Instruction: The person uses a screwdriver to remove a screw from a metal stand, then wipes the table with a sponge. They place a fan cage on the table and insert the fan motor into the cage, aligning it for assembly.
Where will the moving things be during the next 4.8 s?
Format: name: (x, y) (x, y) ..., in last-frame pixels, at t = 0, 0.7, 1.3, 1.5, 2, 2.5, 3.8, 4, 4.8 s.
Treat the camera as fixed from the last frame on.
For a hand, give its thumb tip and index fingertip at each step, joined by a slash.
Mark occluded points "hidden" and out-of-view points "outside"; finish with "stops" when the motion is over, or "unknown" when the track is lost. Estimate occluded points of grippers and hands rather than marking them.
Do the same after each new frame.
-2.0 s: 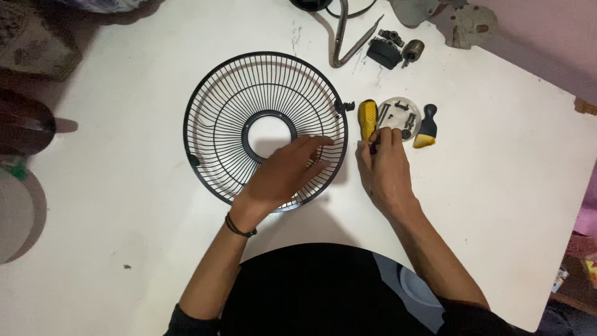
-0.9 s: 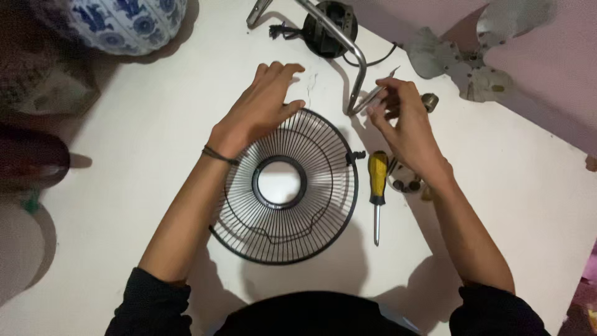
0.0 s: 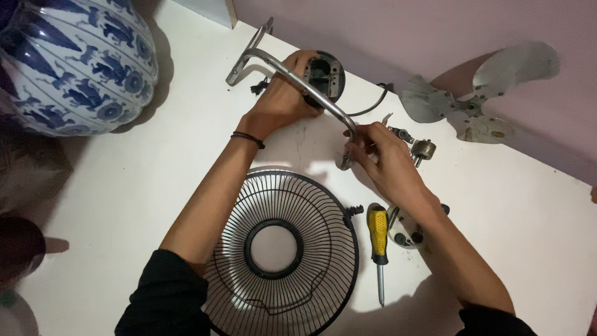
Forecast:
black wire fan cage: (275, 252) (275, 252) (277, 258) (278, 258) (284, 260) (298, 247) (296, 238) (297, 239) (279, 242)
black fan motor with wires: (321, 79) (291, 111) (261, 153) (258, 155) (257, 159) (258, 177) (281, 239) (283, 240) (272, 238)
bent chrome tube stand: (306, 85) (306, 89) (323, 97) stops
left hand: (320, 111)/(316, 53) (294, 138)/(286, 81) (270, 179)/(260, 123) (270, 184)/(257, 127) (266, 185)/(256, 128) (259, 184)/(251, 146) (286, 263)/(271, 220) (279, 262)/(271, 220) (174, 266)/(187, 242)
right hand: (350, 151)/(352, 138) (350, 153)/(357, 127) (319, 206)/(326, 180) (319, 207)/(326, 188) (329, 208)/(328, 207) (371, 198)/(366, 191) (373, 203)/(367, 197) (373, 203)/(367, 197) (359, 213)/(353, 203)

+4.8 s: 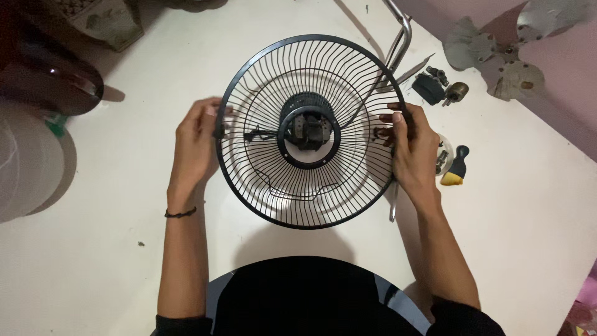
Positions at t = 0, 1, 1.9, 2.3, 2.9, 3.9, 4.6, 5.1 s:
black wire fan cage: (311, 134) (288, 136) (289, 137) (289, 142) (308, 142) (320, 141) stops
black fan motor with wires: (307, 122) (313, 124) (308, 126) (308, 128) (318, 128) (315, 130) (318, 128) (319, 126)
left hand: (219, 111)/(231, 103) (243, 140)/(248, 128) (178, 118)/(188, 109) (269, 155)/(270, 139) (306, 145)/(304, 135) (295, 150)/(295, 137) (292, 158)/(289, 140) (312, 155)/(308, 134)
right hand: (397, 114)/(393, 109) (376, 105)/(369, 104) (373, 109)/(370, 105) (372, 113)/(371, 109) (393, 119)/(390, 114) (405, 123)/(402, 118) (404, 116)/(402, 111) (403, 116)/(402, 109)

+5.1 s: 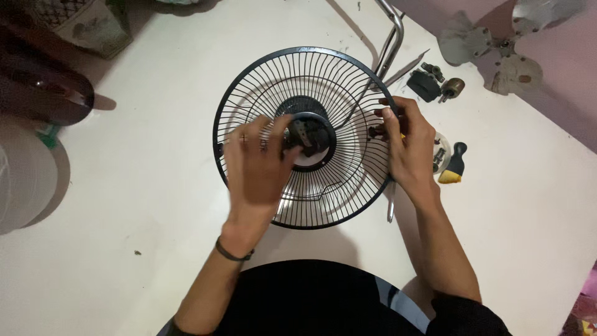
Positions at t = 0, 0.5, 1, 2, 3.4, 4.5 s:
left hand: (297, 156)/(292, 135) (265, 167)/(263, 143) (258, 181)/(252, 145) (284, 151)/(291, 137) (287, 139)/(287, 126) (288, 137)/(286, 133)
right hand: (387, 111)/(387, 104) (385, 111)/(386, 104) (387, 111)/(387, 105) (394, 111)/(392, 105) (400, 108)/(396, 105) (396, 102)/(395, 97)

